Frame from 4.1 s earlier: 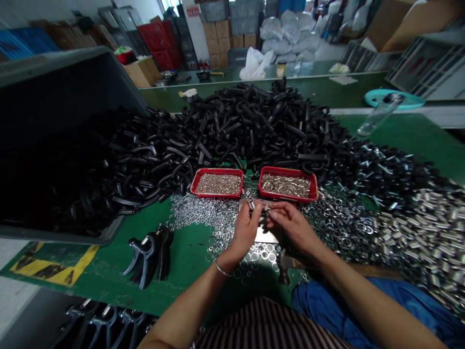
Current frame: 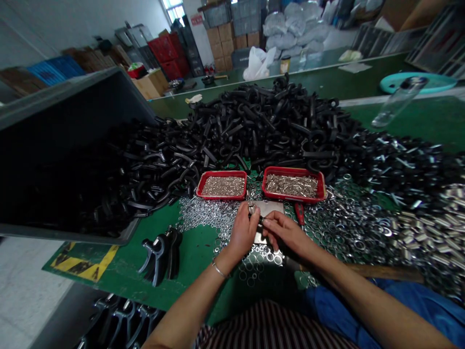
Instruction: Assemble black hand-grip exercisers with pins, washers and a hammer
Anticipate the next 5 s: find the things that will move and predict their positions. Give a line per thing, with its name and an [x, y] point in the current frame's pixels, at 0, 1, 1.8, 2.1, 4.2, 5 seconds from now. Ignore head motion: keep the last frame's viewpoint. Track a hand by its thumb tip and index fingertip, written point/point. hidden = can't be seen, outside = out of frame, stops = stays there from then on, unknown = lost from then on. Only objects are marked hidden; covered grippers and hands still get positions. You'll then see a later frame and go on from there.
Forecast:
wooden-handled hammer: [351, 270] [379, 266] [337, 251] [334, 247] hidden [356, 244]
black grip handle with spring: [261, 222] [263, 219] [263, 220] [264, 221] [269, 230] [276, 234]
black hooked grip handle: hidden hidden hidden hidden [221, 179] [261, 212]
left hand: [258, 210]/[259, 211] [279, 184]/[280, 186] [262, 209]/[260, 211] [264, 208]/[260, 212] [236, 189]/[235, 188] [267, 212]/[269, 221]
right hand: [263, 223]/[266, 227] [317, 265]/[318, 269] [306, 231]/[297, 220] [303, 227]/[297, 218] [274, 213]/[269, 220] [273, 214]/[274, 218]

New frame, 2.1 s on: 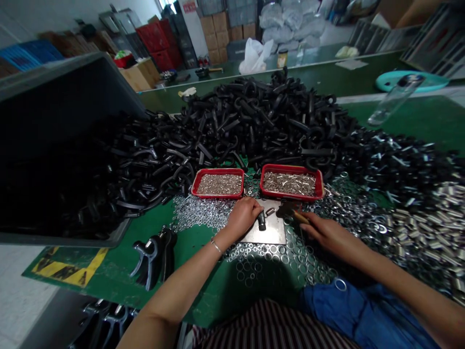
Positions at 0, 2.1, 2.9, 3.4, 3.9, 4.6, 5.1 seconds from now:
wooden-handled hammer: [336, 247] hidden [358, 245] stops
black grip handle with spring: [262, 219] [268, 229] [275, 233] [272, 235] [255, 239] [265, 230] [265, 230]
black hooked grip handle: hidden [218, 176] [260, 211] [257, 223] [243, 224] [253, 220] [253, 220]
left hand: [262, 207]/[258, 210] [234, 188]/[233, 186] [266, 211]/[268, 221] [261, 228]/[259, 224] [259, 231]/[250, 214] [274, 192]/[271, 190] [278, 177]/[277, 179]
right hand: [303, 226]/[296, 217] [274, 212]/[268, 219] [272, 213]/[273, 217] [269, 226]/[272, 231] [268, 223]/[266, 214] [314, 205]/[310, 202] [283, 177]/[285, 178]

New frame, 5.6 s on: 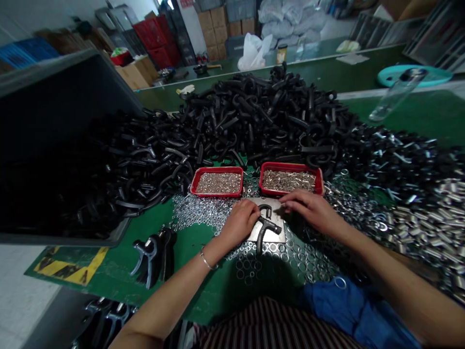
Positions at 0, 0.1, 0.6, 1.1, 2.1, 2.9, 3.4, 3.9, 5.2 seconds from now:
wooden-handled hammer: [365, 246] [365, 246] [365, 246] [365, 246] [339, 246] [394, 254] [355, 246] stops
small red-handled tool: [297, 207] [297, 207] [297, 207] [297, 207] [297, 207] [297, 207] [295, 196] [265, 198] hidden
black grip handle with spring: [264, 228] [264, 229] [264, 229] [263, 234] [264, 228] [248, 231] stops
black hooked grip handle: [256, 215] [258, 213] [258, 213] [257, 215] [256, 218] [263, 227] stops
left hand: [261, 211]/[261, 213] [258, 216]/[258, 219] [257, 214]/[258, 217] [263, 215]/[263, 215] [263, 233]/[262, 214] [253, 220]/[250, 207] [253, 229]/[250, 213] [255, 228]/[250, 213] [212, 183]/[213, 184]
right hand: [287, 198]/[282, 198] [280, 207]/[278, 208] [272, 203]/[272, 207] [291, 211]/[290, 205] [289, 216]/[291, 214] [336, 211]/[338, 214] [288, 206]/[294, 202] [257, 200]/[262, 200] [227, 186]/[229, 188]

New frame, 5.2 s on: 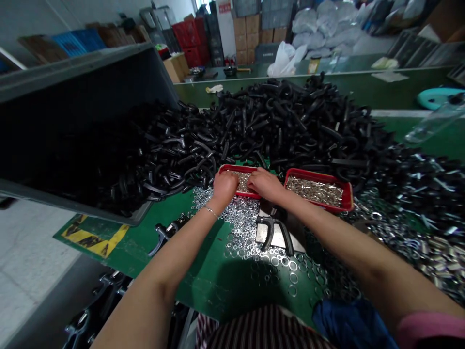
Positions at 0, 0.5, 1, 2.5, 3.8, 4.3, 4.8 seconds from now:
wooden-handled hammer: [402, 254] [402, 254] [402, 254] [412, 278] [337, 255] [360, 270] [360, 266]
left hand: [236, 180]/[235, 181] [242, 187]/[242, 187] [276, 218]/[274, 219] [233, 179]/[232, 180] [269, 203]/[271, 203] [276, 203]/[276, 206] [275, 205]/[275, 207]
right hand: [251, 185]/[252, 188] [251, 178]/[249, 180] [293, 213]/[293, 213] [336, 233]/[332, 226] [296, 231]/[298, 234] [315, 225]/[315, 232] [314, 225]/[311, 228]

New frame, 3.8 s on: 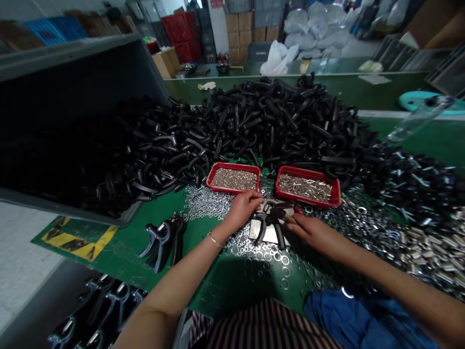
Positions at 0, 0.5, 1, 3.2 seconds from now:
wooden-handled hammer: [325, 247] [343, 261] [343, 258] [346, 260]
black grip handle with spring: [262, 226] [262, 225] [263, 225] [146, 242]
black hooked grip handle: [278, 229] [277, 225] [278, 226] [156, 240]
left hand: [262, 199]/[264, 200] [269, 199]/[269, 203] [268, 202]/[268, 203] [142, 247]/[141, 240]
right hand: [288, 226]/[290, 229] [306, 220]/[306, 226] [305, 220]/[303, 223] [327, 252]/[322, 241]

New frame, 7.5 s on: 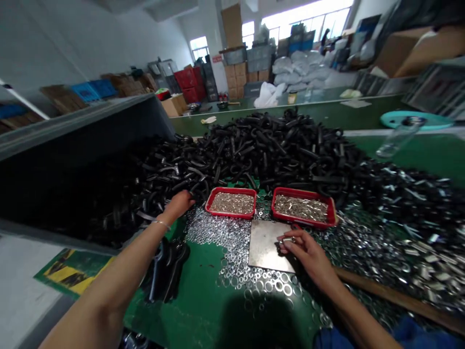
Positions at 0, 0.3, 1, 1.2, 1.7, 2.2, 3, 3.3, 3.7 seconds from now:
short metal spring: [288, 240] [280, 241] [288, 256] [269, 246] [265, 227] [255, 228] [258, 226] [259, 223] [260, 221]
black grip handle: hidden hidden hidden [271, 262] [270, 251] [261, 250] [268, 243] [269, 243] [270, 246]
right hand: [287, 240]/[287, 236] [285, 238]/[285, 234] [282, 251]/[282, 247] [288, 249]/[285, 246] [329, 238]/[321, 234] [340, 240]/[341, 244] [272, 243]/[270, 236] [279, 253]/[274, 237] [385, 220]/[370, 212]

